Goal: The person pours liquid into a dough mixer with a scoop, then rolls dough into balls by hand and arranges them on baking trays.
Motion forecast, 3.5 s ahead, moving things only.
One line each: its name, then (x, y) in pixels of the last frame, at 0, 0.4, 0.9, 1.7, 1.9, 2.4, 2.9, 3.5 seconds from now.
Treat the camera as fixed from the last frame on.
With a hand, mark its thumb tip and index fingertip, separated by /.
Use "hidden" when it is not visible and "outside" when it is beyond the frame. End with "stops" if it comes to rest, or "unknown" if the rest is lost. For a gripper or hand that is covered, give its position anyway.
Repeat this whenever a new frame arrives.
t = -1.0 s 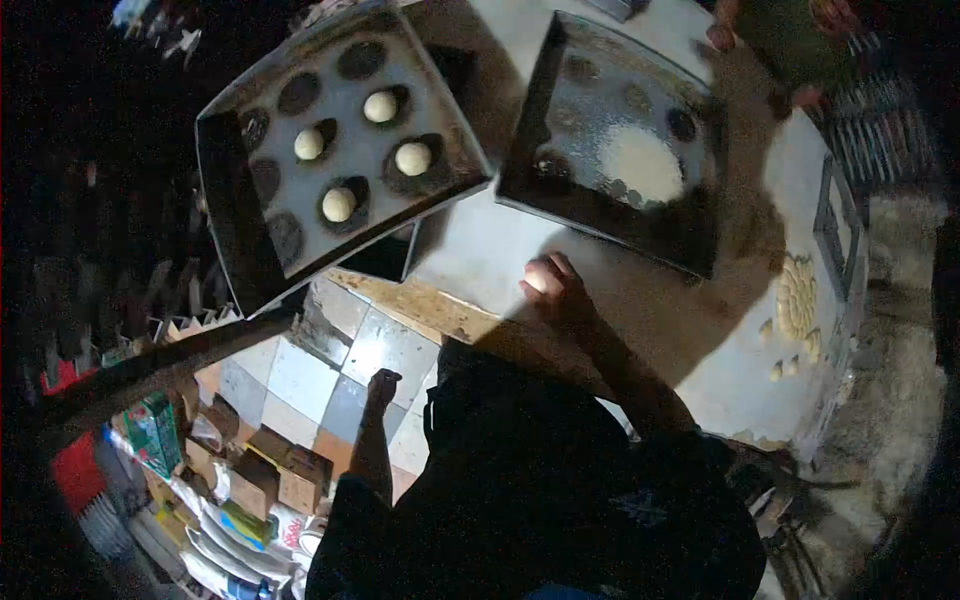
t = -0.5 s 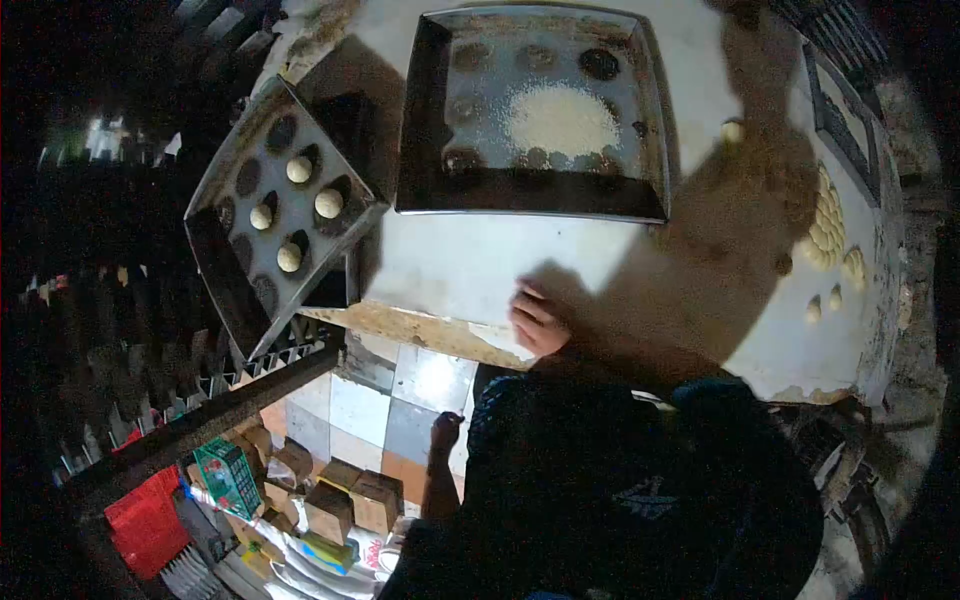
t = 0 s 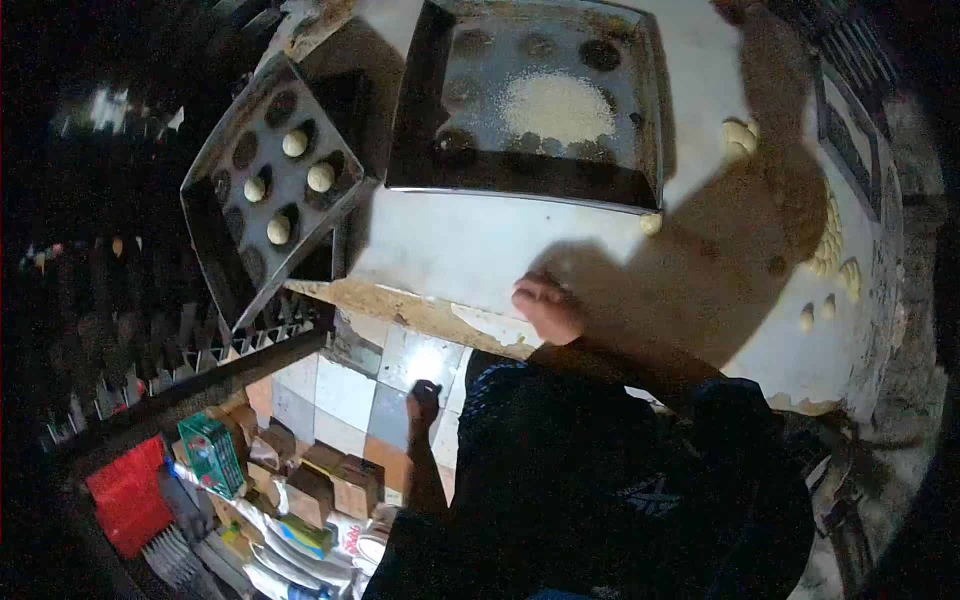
round pale dough ball: (510, 259) (538, 262) (551, 256) (480, 130) (278, 216) (236, 275) (223, 303) hidden
left hand: (436, 383)/(432, 387) (463, 322)/(451, 307) (562, 260)/(561, 240) (376, 364)/(369, 366) (352, 368)/(347, 372) (320, 386)/(320, 393) (376, 418)/(376, 422) (501, 487)/(515, 483)
right hand: (520, 300)/(525, 298) (553, 279)/(555, 247) (564, 278)/(567, 240) (490, 137)/(484, 107) (297, 232)/(286, 204) (252, 280)/(230, 259) (271, 289)/(258, 279) (405, 508)/(396, 506)

